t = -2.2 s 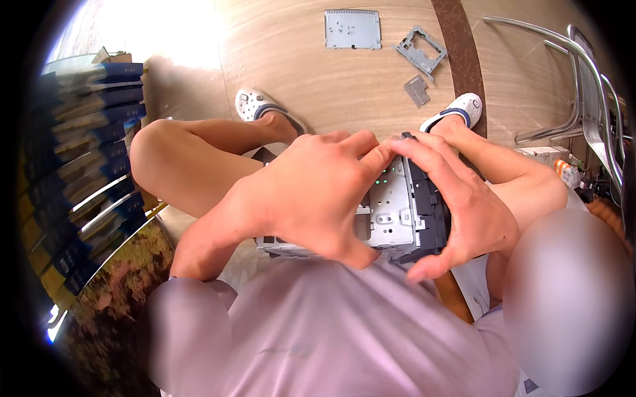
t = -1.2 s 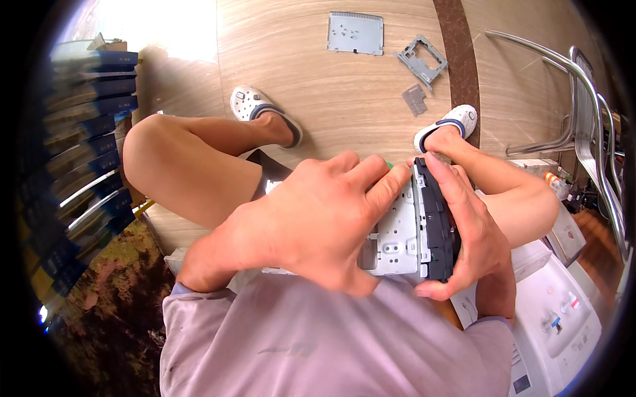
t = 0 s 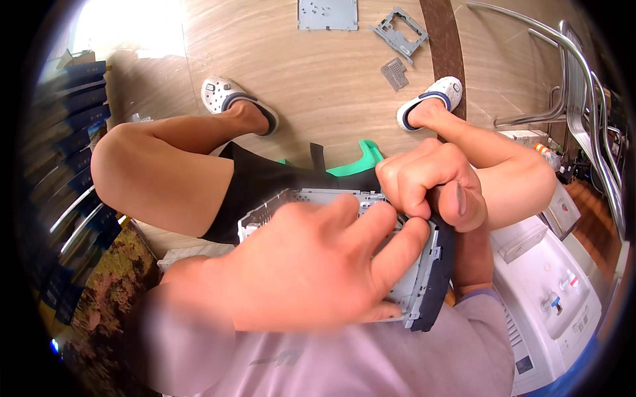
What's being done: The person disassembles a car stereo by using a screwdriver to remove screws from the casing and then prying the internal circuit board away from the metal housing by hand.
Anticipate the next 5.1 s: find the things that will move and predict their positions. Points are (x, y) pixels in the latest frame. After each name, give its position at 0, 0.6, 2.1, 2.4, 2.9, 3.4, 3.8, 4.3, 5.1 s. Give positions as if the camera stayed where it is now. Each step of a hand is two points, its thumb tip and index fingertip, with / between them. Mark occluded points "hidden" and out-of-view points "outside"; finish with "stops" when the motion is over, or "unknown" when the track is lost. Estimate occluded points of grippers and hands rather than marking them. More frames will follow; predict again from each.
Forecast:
gray metal car stereo chassis: (348, 253) (357, 233) (320, 209) stops
black stereo faceplate with green circuit board: (437, 270) (439, 271) (374, 248) (370, 247) (373, 249) stops
green-handled screwdriver: hidden hidden (479, 144) (454, 84) (419, 141) (361, 195) (348, 199) (346, 203) (343, 195)
left hand: (377, 299)/(409, 222) (380, 277)/(338, 234) (316, 269)/(256, 233) (320, 264)/(258, 232) (323, 266)/(258, 241) (326, 261)/(261, 239) (330, 258)/(266, 236) stops
right hand: (446, 206)/(432, 212) (437, 221)/(437, 229) (476, 148)/(472, 132) (457, 94)/(444, 69) (437, 80)/(392, 60) (332, 111)/(316, 149) (303, 118)/(308, 158) (293, 141)/(307, 173) (279, 142)/(303, 175)

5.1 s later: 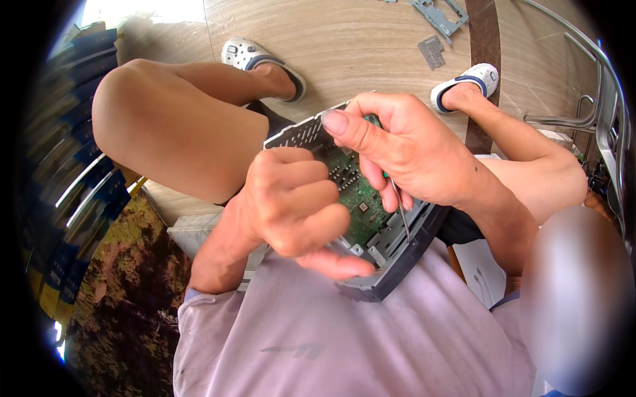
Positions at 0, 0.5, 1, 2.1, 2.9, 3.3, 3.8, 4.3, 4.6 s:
gray metal car stereo chassis: (358, 193) (362, 193) (366, 193) (373, 192) (376, 195) (377, 191) (370, 190) stops
black stereo faceplate with green circuit board: (417, 244) (420, 242) (422, 249) (431, 251) (437, 250) (433, 247) (417, 242) (407, 241) (411, 244)
green-handled screwdriver: (391, 179) (390, 199) hidden (436, 198) (474, 151) (466, 148) (441, 153) (421, 155) (419, 165)
left hand: (368, 247)/(300, 220) (373, 250)/(306, 217) (374, 259)/(308, 223) (378, 263)/(308, 228) (376, 290)/(293, 248) (374, 291)/(291, 245) (351, 294)/(289, 229) (345, 297)/(298, 221) (343, 297)/(292, 225)
right hand: (323, 110)/(344, 151) (326, 132)/(341, 163) (397, 103)/(381, 142) (419, 117)/(404, 145) (483, 84)/(451, 97) (471, 78)/(443, 94) (428, 75)/(412, 99) (401, 80)/(395, 106) (389, 94)/(394, 118)

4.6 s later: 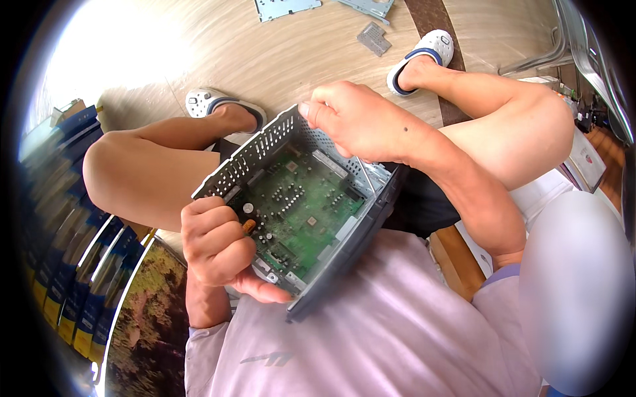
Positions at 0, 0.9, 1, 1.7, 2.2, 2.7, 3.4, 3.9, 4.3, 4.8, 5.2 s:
gray metal car stereo chassis: (295, 204) (300, 209) (299, 209) (290, 193) (292, 186) (291, 182) (152, 93) (130, 64) (134, 75) (127, 84) (144, 82)
black stereo faceplate with green circuit board: (357, 244) (368, 258) (367, 260) (363, 262) (356, 228) (356, 221) (400, 112) (339, 38) (351, 41) (354, 51) (362, 56)
green-handled screwdriver: (359, 161) hidden hidden hidden (413, 154) hidden hidden hidden hidden hidden hidden
left hand: (291, 303)/(236, 245) (316, 292)/(241, 267) (314, 292)/(240, 267) (301, 279)/(226, 242) (313, 247)/(239, 234) (298, 234)/(233, 217) (79, 82)/(95, 111) (54, 102)/(83, 102) (68, 115)/(86, 120) (61, 128)/(83, 121) (67, 125)/(89, 108)
right hand: (302, 105)/(321, 124) (310, 143)/(331, 144) (312, 136)/(331, 139) (389, 139)/(392, 147) (383, 153)/(381, 145) (386, 210)/(374, 169) (447, 119)/(453, 86) (351, 46)/(355, 40) (354, 46)/(354, 45) (351, 60)/(351, 61) (359, 68)/(358, 67)

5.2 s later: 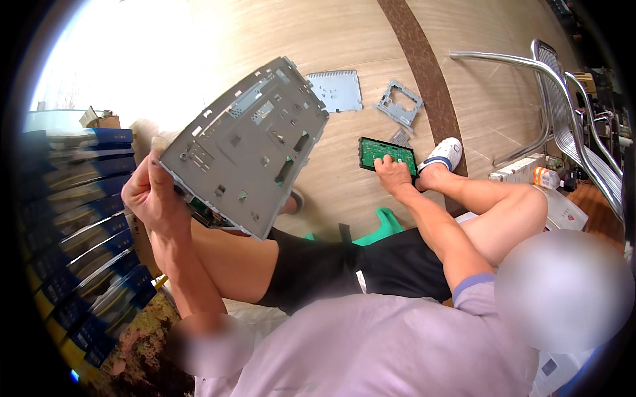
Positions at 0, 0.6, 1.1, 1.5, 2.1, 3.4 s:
gray metal car stereo chassis: (246, 152) (270, 148) (333, 150) (349, 141) (349, 136) (353, 147)
black stereo faceplate with green circuit board: (388, 158) (443, 130) (425, 138) (434, 133) stops
left hand: (154, 150)/(174, 145) (171, 144)/(184, 171) (265, 117)/(253, 152) (287, 98)/(278, 133) (320, 96)/(318, 122) (310, 136)/(319, 141)
right hand: (382, 167)/(382, 167) (434, 137)/(433, 132) (414, 141)/(414, 139) (398, 102)/(390, 111) (389, 128)/(375, 136) (376, 138)/(380, 146)

